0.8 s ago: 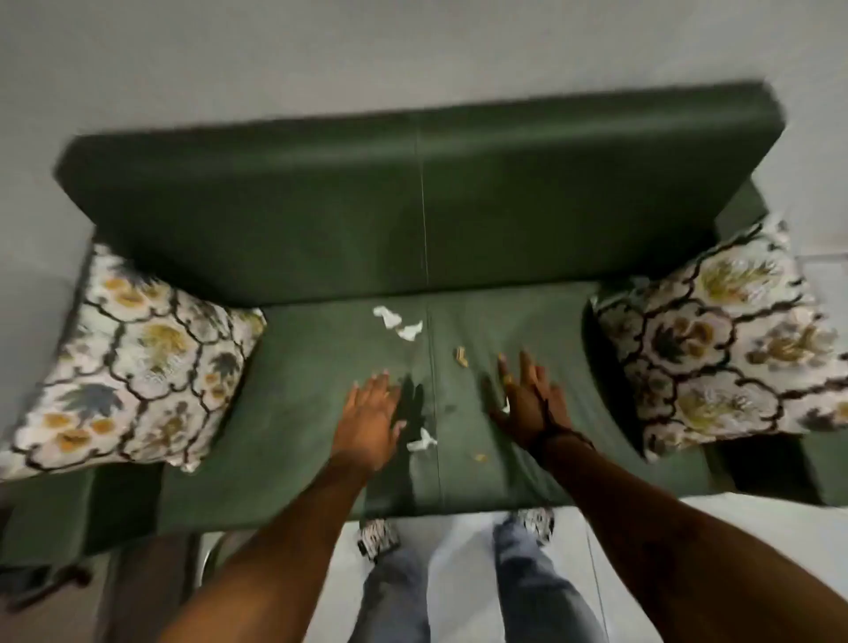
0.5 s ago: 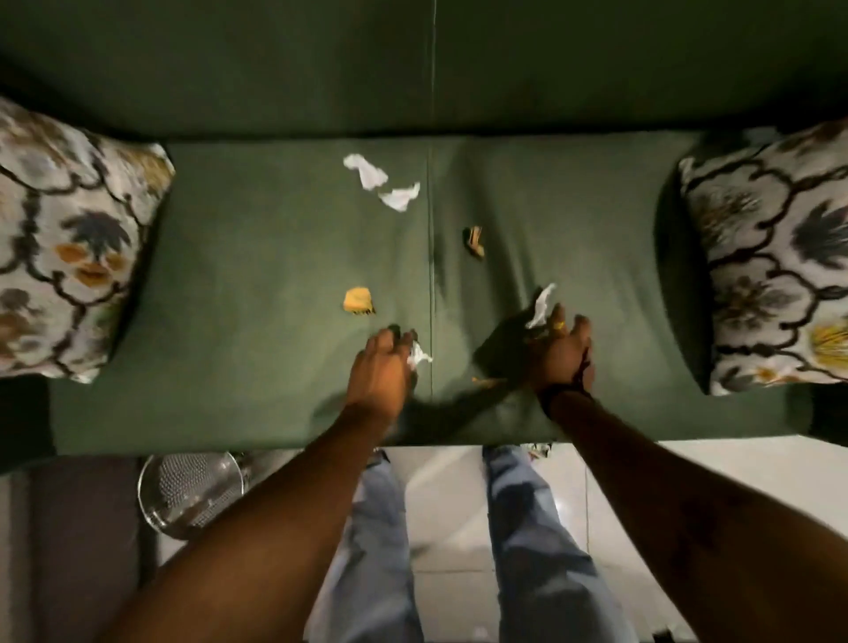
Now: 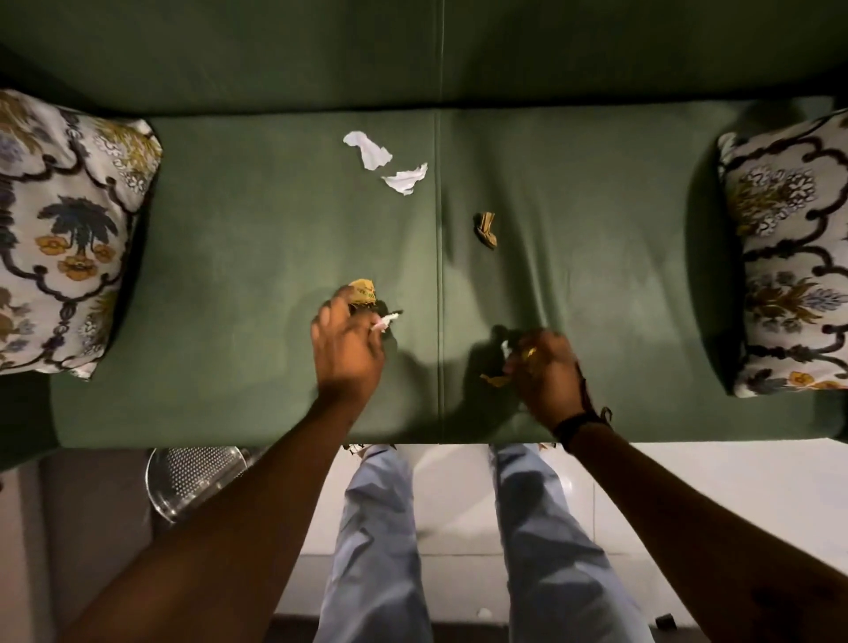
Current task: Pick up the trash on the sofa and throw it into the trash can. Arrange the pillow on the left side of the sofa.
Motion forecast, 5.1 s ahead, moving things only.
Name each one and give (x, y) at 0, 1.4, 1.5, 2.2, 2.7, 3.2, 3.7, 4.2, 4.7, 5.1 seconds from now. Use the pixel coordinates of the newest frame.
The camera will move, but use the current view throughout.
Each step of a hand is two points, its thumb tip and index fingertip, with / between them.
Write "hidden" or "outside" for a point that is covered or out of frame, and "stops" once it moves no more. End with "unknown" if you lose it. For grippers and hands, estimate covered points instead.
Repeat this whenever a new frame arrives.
twisted white paper scrap: (367, 150) (367, 150) (367, 150) (367, 150) (361, 156) (182, 478) hidden hidden hidden hidden
crumpled white paper scrap: (405, 179) (405, 179) (405, 179) (405, 179) (390, 193) (181, 484) hidden hidden hidden hidden
small white paper scrap: (386, 321) (180, 486) (170, 496) hidden hidden hidden hidden hidden hidden hidden
brown and yellow wrapper: (488, 229) (179, 491) (176, 486) hidden hidden hidden hidden hidden hidden hidden
floral pillow: (56, 236) (56, 236) (56, 236) (56, 236) (56, 236) (56, 236) (56, 236) outside (117, 61) (59, 64)
left hand: (375, 327)/(376, 328) (181, 491)/(180, 491) (168, 503)/(171, 504) (278, 294)/(269, 279) (355, 150)/(349, 159) (172, 490)/(172, 484) (67, 416)/(36, 429) outside outside (105, 168)/(84, 190)
right hand: (522, 362)/(515, 352) (168, 483)/(193, 491) (165, 485)/(185, 487) (346, 253)/(356, 235) (394, 190)/(392, 188) (177, 477)/(188, 475) (48, 354)/(91, 340) outside (129, 102)/(219, 45) (252, 114)/(338, 63)

